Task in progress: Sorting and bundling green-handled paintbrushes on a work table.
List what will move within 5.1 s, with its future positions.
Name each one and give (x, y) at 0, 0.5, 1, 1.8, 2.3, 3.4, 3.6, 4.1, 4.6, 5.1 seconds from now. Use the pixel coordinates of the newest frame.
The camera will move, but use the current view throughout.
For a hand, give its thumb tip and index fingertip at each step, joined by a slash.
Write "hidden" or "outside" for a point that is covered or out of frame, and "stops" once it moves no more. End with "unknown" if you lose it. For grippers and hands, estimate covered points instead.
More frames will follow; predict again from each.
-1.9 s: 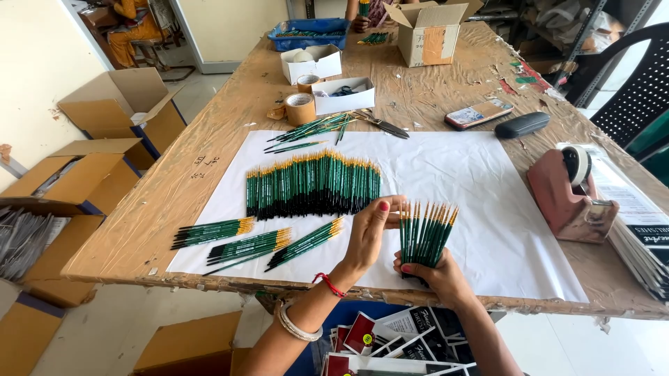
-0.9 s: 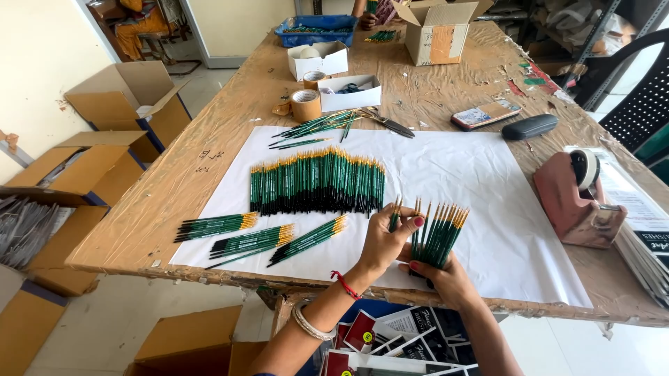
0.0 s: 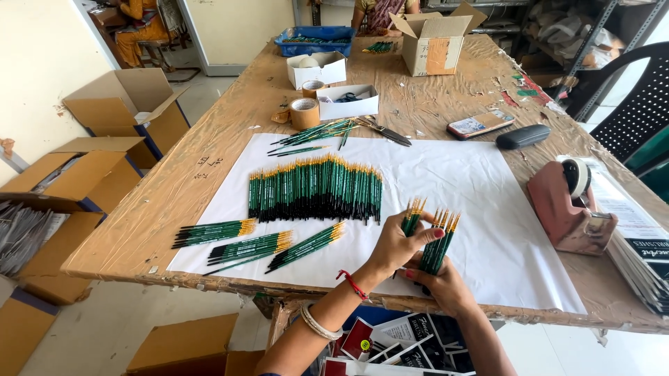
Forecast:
bunch of green paintbrushes: (423, 237) (419, 239) (390, 237) (353, 247) (355, 243) (367, 246) stops
bunch of green paintbrushes: hidden hidden hidden (382, 178) (410, 178) (445, 233) (445, 234) stops
left hand: (434, 227)/(432, 229) (431, 227)/(435, 228) (406, 230)/(396, 243) (377, 264)/(357, 234) (358, 234)/(356, 230) (459, 258)/(461, 250) (457, 255)/(462, 252) (453, 258)/(464, 253) (455, 261)/(463, 251) (432, 227)/(429, 224)
right hand: (408, 273)/(402, 258) (414, 268)/(403, 256) (428, 243)/(414, 243) (374, 186)/(393, 188) (402, 174)/(403, 185) (435, 265)/(433, 252) (433, 266)/(433, 253) (429, 271)/(428, 249) (427, 270)/(428, 252) (427, 269)/(417, 262)

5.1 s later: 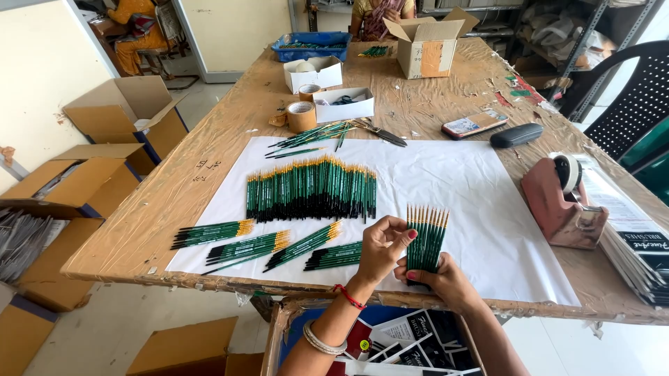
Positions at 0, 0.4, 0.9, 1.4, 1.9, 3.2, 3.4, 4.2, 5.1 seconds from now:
bunch of green paintbrushes: (424, 243) (434, 244) (434, 236) (436, 237) (440, 238) (439, 235) (437, 240) (443, 244) (430, 240)
single green paintbrush: hidden (382, 260) (386, 252) (393, 207) (400, 163) stops
thin green paintbrush: hidden (372, 202) (360, 176) (348, 149) stops
left hand: (411, 231)/(409, 228) (372, 214)/(383, 213) (424, 290)/(436, 291) (424, 363)/(418, 349) (366, 318)/(365, 316) (361, 319)/(360, 323) (369, 322)/(370, 311) (426, 248)/(421, 242) (447, 249)/(442, 247)
right hand: (409, 274)/(400, 267) (415, 273)/(403, 260) (414, 270)/(408, 263) (415, 264)/(404, 256) (419, 265)/(408, 256) (417, 264)/(404, 253) (418, 266)/(405, 257) (419, 272)/(412, 271) (416, 275)/(408, 269)

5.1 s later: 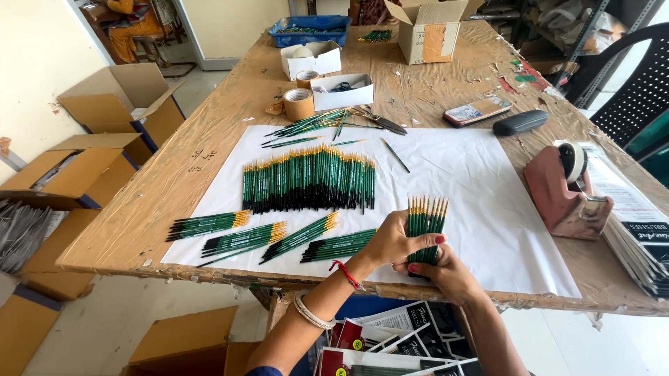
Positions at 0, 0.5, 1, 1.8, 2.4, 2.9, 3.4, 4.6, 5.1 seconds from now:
bunch of green paintbrushes: (424, 232) (424, 231) (433, 234) (433, 235) (437, 235) (430, 230) (429, 229) (357, 254) (356, 248)
single green paintbrush: (396, 156) (396, 156) (396, 156) (396, 156) (396, 156) (396, 156) (396, 156) (430, 184) (425, 166)
left hand: (440, 240)/(436, 238) (430, 237)/(428, 236) (377, 141)/(384, 139) (415, 213)/(423, 211) (433, 219)/(430, 221) (438, 212)/(433, 217) (445, 217)/(443, 217) (385, 237)/(380, 258) (376, 231)/(375, 252)
right hand: (411, 265)/(403, 260) (411, 264)/(402, 258) (415, 263)/(408, 258) (419, 258)/(410, 253) (418, 258)/(408, 249) (417, 257)/(411, 259) (422, 261)/(414, 253) (430, 187)/(442, 183) (434, 186)/(443, 188)

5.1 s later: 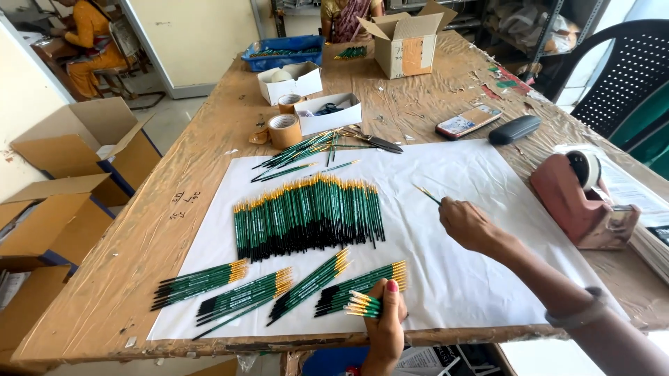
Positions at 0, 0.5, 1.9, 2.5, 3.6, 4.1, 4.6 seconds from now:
bunch of green paintbrushes: (371, 307) (362, 301) (363, 299) (390, 280) (430, 332) stops
single green paintbrush: (434, 198) (478, 264) (480, 266) hidden hidden hidden hidden
left hand: (391, 283)/(393, 308) (383, 278)/(391, 303) (383, 278)/(389, 303) (420, 257)/(430, 282) outside/(299, 375) outside (314, 373)/(327, 367)
right hand: (440, 215)/(449, 215) (456, 295)/(447, 292) (460, 300)/(448, 294) (483, 303)/(473, 278) unknown

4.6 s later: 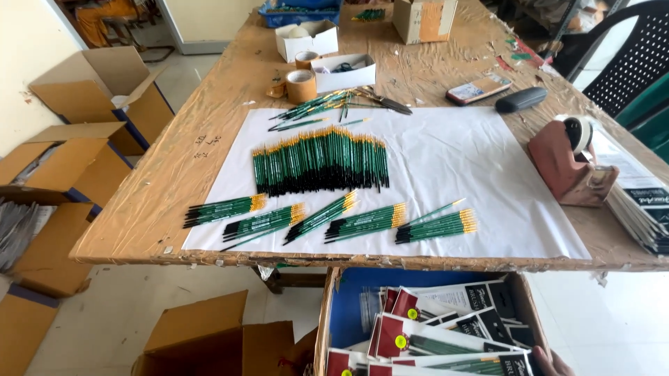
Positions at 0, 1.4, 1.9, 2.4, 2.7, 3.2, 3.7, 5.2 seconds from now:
bunch of green paintbrushes: hidden hidden hidden (385, 179) (405, 138) (529, 247) (462, 240) (455, 232)
left hand: (328, 295)/(339, 293) (283, 340)/(279, 335) (393, 271)/(385, 277) (391, 264)/(383, 271) (387, 255)/(382, 264) (393, 257)/(387, 264) (487, 260)/(484, 245) (478, 261)/(484, 244)
right hand: (556, 342)/(546, 345) (524, 361)/(523, 353) (403, 189)/(395, 179) (382, 177)/(386, 178) (401, 147)/(410, 149) (511, 248)/(499, 250) (447, 264)/(437, 262) (440, 263)/(434, 255)

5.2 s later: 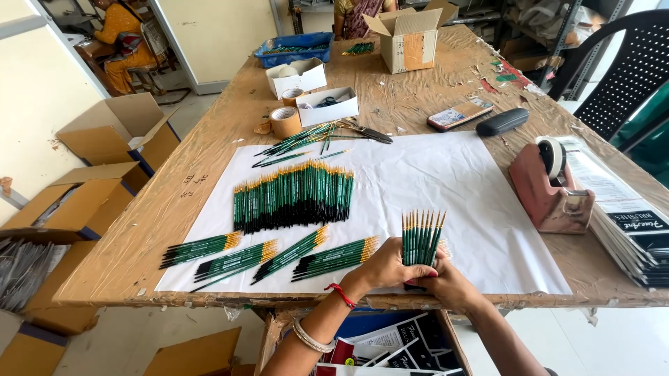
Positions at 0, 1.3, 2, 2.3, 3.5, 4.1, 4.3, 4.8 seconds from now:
left hand: (435, 274)/(442, 256) (419, 242)/(419, 236) (431, 261)/(434, 261) (432, 251)/(437, 240) (425, 237)/(425, 221) (427, 258)/(432, 249) (425, 258)/(434, 247) (425, 258)/(433, 243)
right hand: (411, 278)/(406, 271) (409, 273)/(400, 266) (409, 274)/(409, 252) (407, 276)/(400, 271) (406, 273)/(396, 267) (409, 270)/(410, 248) (407, 272)/(405, 270) (406, 273)/(401, 269)

